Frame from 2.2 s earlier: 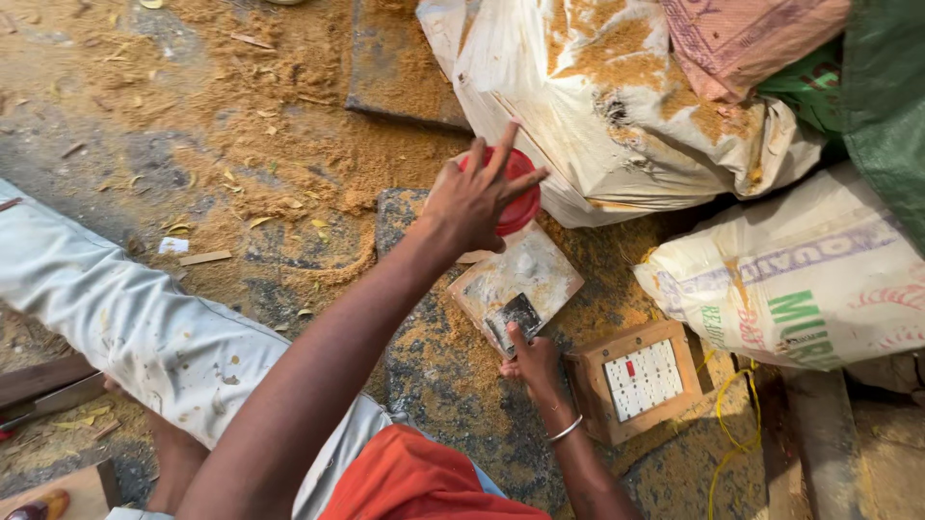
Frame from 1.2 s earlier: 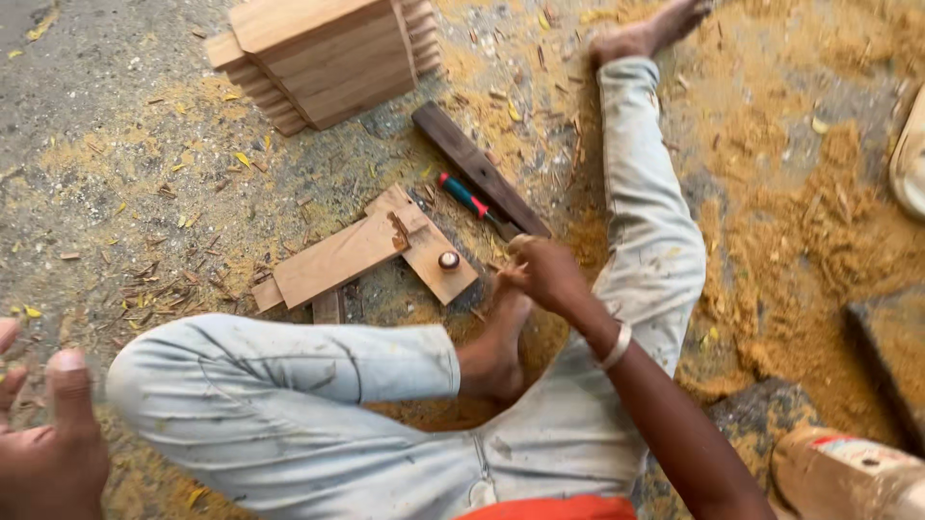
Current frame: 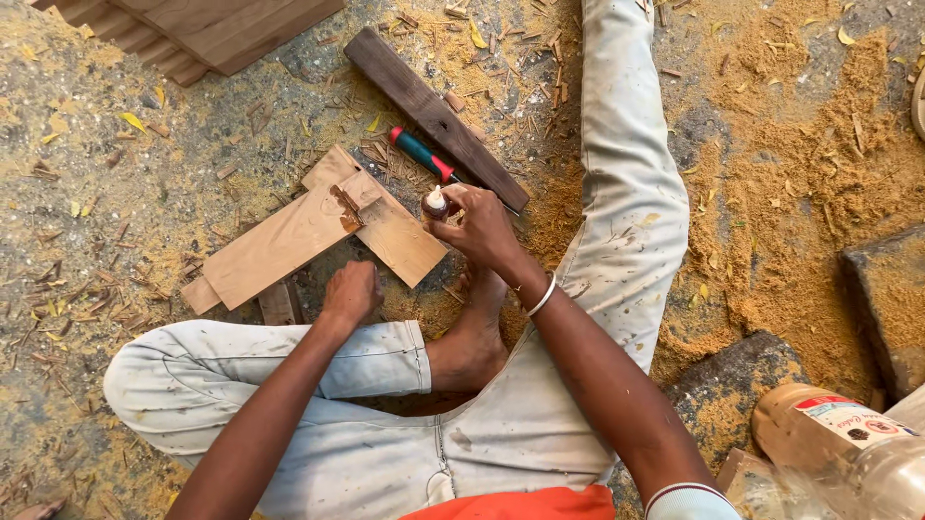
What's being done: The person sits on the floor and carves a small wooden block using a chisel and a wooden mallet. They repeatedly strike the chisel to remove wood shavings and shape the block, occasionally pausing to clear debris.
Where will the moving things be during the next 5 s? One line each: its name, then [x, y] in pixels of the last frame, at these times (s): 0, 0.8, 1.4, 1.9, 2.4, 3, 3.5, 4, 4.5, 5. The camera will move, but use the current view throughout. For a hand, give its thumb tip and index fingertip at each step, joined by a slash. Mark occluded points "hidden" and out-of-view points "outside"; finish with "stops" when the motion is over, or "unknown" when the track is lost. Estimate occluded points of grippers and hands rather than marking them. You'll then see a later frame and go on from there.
clear plastic jar: [846, 451] [846, 451] [846, 451] [846, 451] [846, 451] [842, 428] [506, 283] [514, 260] [530, 245] [530, 245]
red jar lid: outside outside outside outside outside outside [545, 315] [545, 268] [545, 263] [743, 271]
small glue bottle with white nozzle: [437, 204] [389, 259] [388, 259] [395, 231] [427, 248] [398, 223] [434, 175] [504, 185] [497, 174] [511, 236]
left hand: [378, 286]/[376, 285] [337, 233]/[346, 220] [343, 239]/[347, 229] [318, 194]/[331, 145] [462, 284]/[471, 257] [427, 251]/[418, 220] [465, 188]/[457, 162] [528, 187]/[526, 170] [521, 181]/[520, 165] [512, 263]/[522, 222]
right hand: [427, 229]/[438, 210] [400, 288]/[399, 250] [389, 292]/[410, 265] [397, 265]/[396, 241] [519, 325]/[553, 272] [861, 473]/outside [532, 368]/[558, 239] [524, 323]/[555, 211] [550, 317]/[484, 272] [682, 333]/[743, 208]

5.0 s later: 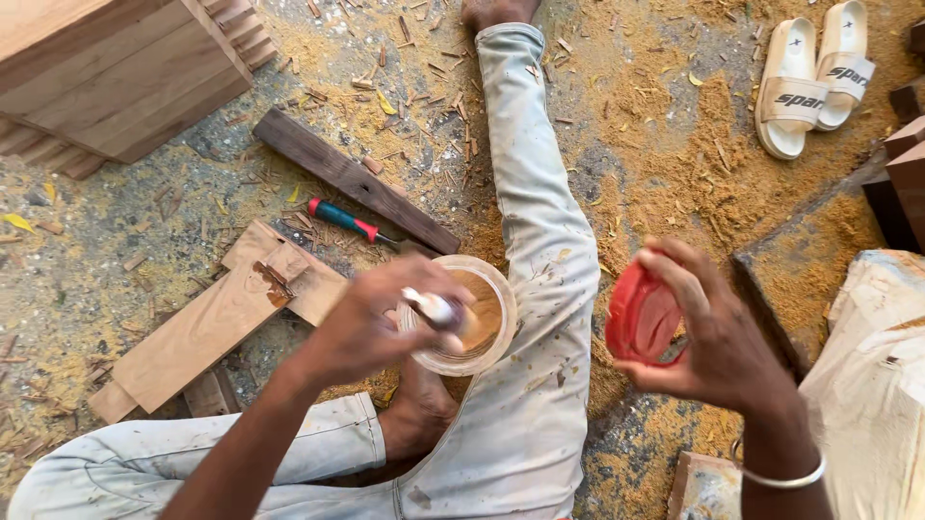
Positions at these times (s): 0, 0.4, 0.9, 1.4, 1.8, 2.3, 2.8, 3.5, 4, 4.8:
red jar lid: [646, 313] [640, 377] [627, 377] [627, 376] [622, 375] [621, 376] [603, 317] [474, 332] [462, 329] [460, 344]
left hand: [447, 336]/[450, 296] [465, 310]/[467, 306] [436, 310]/[443, 297] [438, 306]/[443, 295] [439, 304]/[447, 295] [435, 301]/[443, 291] [413, 305]/[403, 273] [439, 346]/[435, 291] [437, 342]/[436, 283] [451, 375]/[441, 286]
right hand: [611, 374]/[634, 259] [608, 434]/[635, 323] [601, 435]/[614, 323] [604, 434]/[614, 325] [604, 437]/[611, 326] [606, 439]/[610, 327] [580, 386]/[604, 252] [500, 393]/[457, 280] [469, 379]/[456, 281] [447, 380]/[458, 283]

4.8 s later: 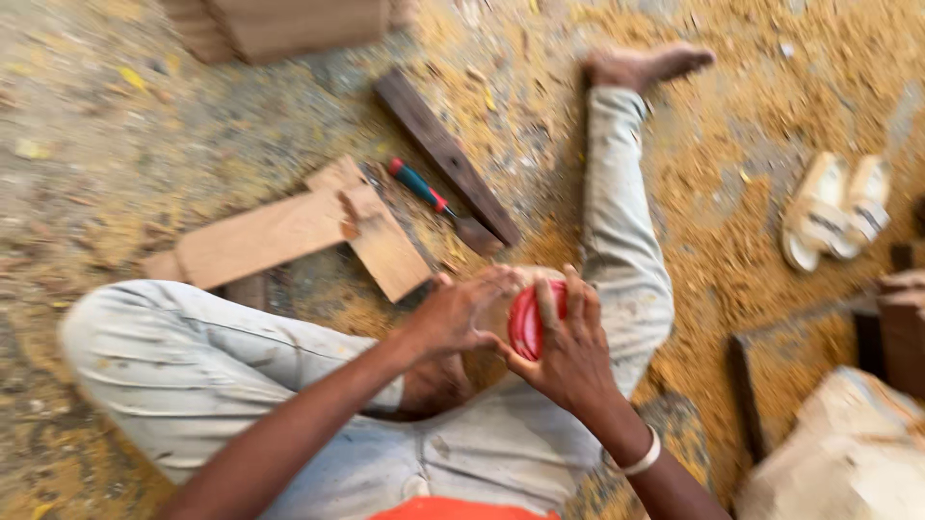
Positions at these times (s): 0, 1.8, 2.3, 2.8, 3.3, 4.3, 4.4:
clear plastic jar: [509, 306] [688, 439] [688, 439] [688, 439] [688, 439] hidden hidden
chisel with green and red handle: [442, 205] [442, 205] [432, 196] [441, 192] [498, 279] [445, 303] [388, 250]
light wooden plank with tenon ends: [262, 238] [277, 241] [289, 265] [295, 264] [300, 272] [277, 273] [277, 273]
left hand: [496, 351]/[514, 273] [293, 281]/[260, 215] [314, 294]/[263, 242] [313, 292]/[256, 240] [307, 304]/[291, 288] [327, 203]/[324, 133] [370, 189]/[370, 168]
right hand: [499, 352]/[541, 272] [665, 419]/[715, 386] [429, 197]/[440, 198] [439, 198]/[445, 190] [471, 287]/[500, 263] [444, 305]/[444, 283] [463, 290]/[462, 272]

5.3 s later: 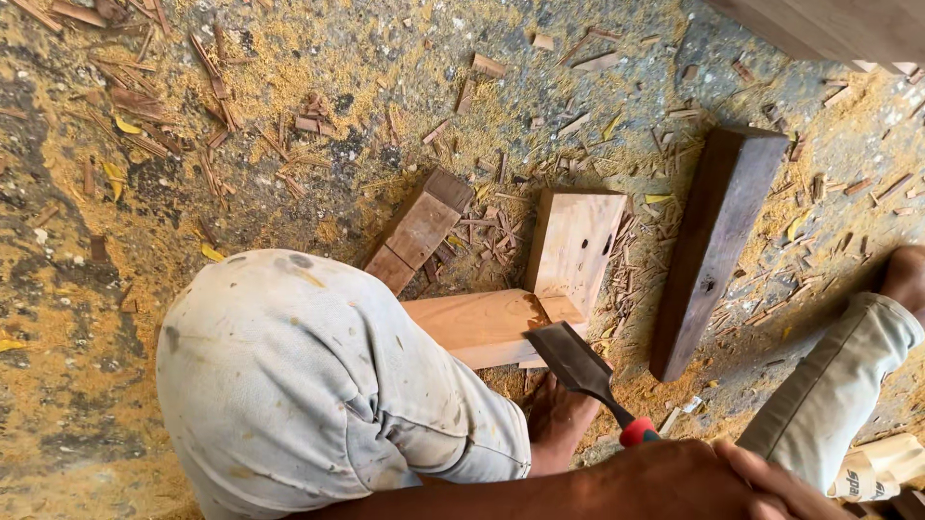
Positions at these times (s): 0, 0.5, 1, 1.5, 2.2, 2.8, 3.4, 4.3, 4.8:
chisel with green and red handle: [633, 429] [639, 443] [639, 443] [635, 421] [618, 401] [609, 390] [625, 470] [603, 477] [609, 470]
left hand: outside outside outside outside/[752, 515] [728, 501]/[709, 492] [714, 494]/[705, 485] [563, 355]/[588, 348] [602, 348]/[593, 332] [627, 422]/[629, 394]
right hand: [750, 454]/[732, 422] [740, 470]/[721, 435] [781, 470]/[756, 421] [766, 462]/[738, 414] [759, 453]/[714, 402] [744, 442]/[705, 394] [847, 256]/[835, 234] [885, 234]/[875, 217] [890, 236]/[877, 220]

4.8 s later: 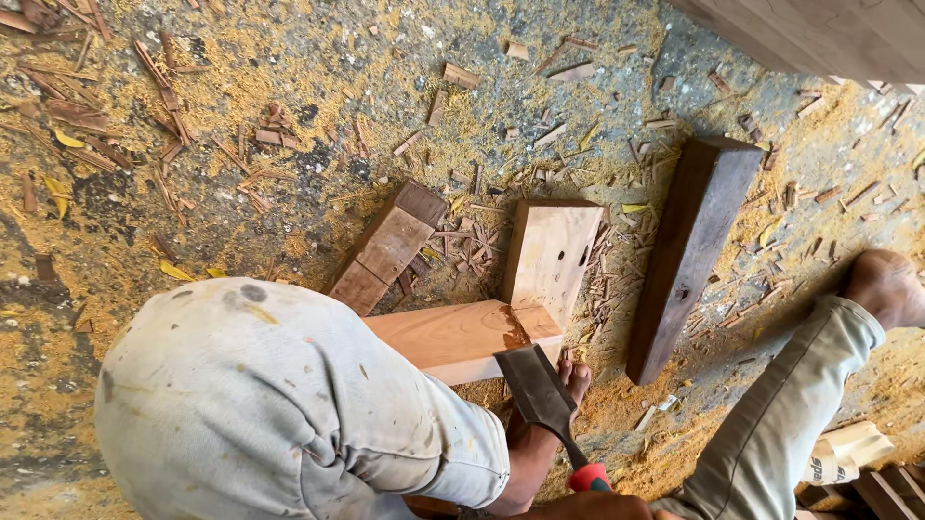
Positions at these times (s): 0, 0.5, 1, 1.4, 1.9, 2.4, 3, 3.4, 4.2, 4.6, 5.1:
chisel with green and red handle: [585, 475] [605, 461] [602, 457] [610, 472] [596, 452] [580, 428] [576, 411] [582, 427] [577, 431] [571, 415] [566, 409]
left hand: [603, 427]/[606, 399] outside outside outside outside [643, 511]/[656, 497] outside/[675, 519] outside/[661, 513] [626, 495]/[626, 487] outside/[656, 513] [648, 519]/[650, 507]
right hand: [858, 246]/[846, 228] [778, 470]/[752, 408] [757, 469]/[735, 410] outside/[851, 468] outside/[745, 471] outside/[696, 450] outside/[695, 432] outside/[668, 416] [666, 513]/[672, 414] [672, 503]/[684, 415] [687, 479]/[669, 422]

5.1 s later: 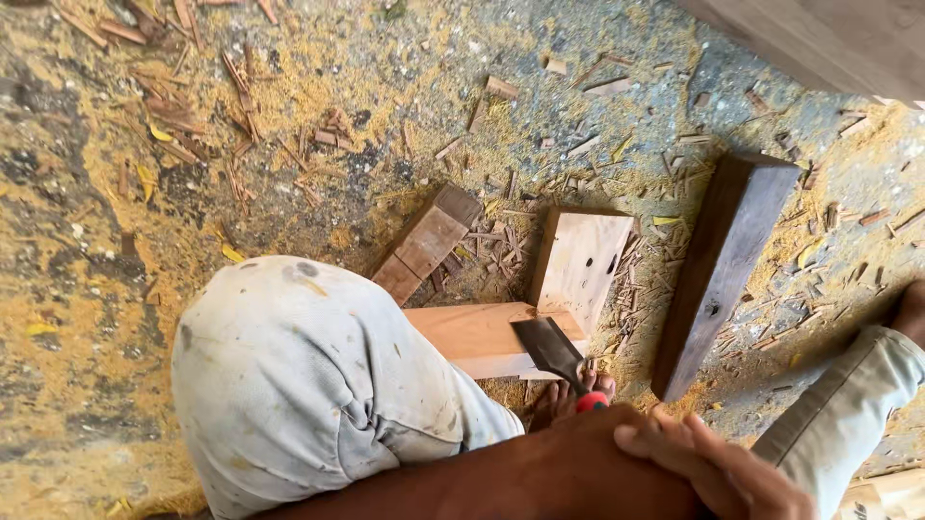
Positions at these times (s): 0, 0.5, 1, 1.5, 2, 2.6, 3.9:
chisel with green and red handle: [590, 402] [593, 394] [585, 394] [581, 393] [606, 443] outside [693, 482]
light wooden plank with tenon ends: [451, 339] [451, 339] [451, 339] [451, 339] [451, 339] [471, 351] [495, 336]
left hand: [669, 511]/[671, 501] outside outside outside [683, 463]/[626, 447] [521, 323]/[472, 295] [506, 345]/[483, 302]
right hand: [713, 481]/[697, 425] [703, 488]/[713, 424] [706, 494]/[723, 413] [709, 510]/[714, 436] outside outside/[743, 502] [676, 479]/[695, 470]

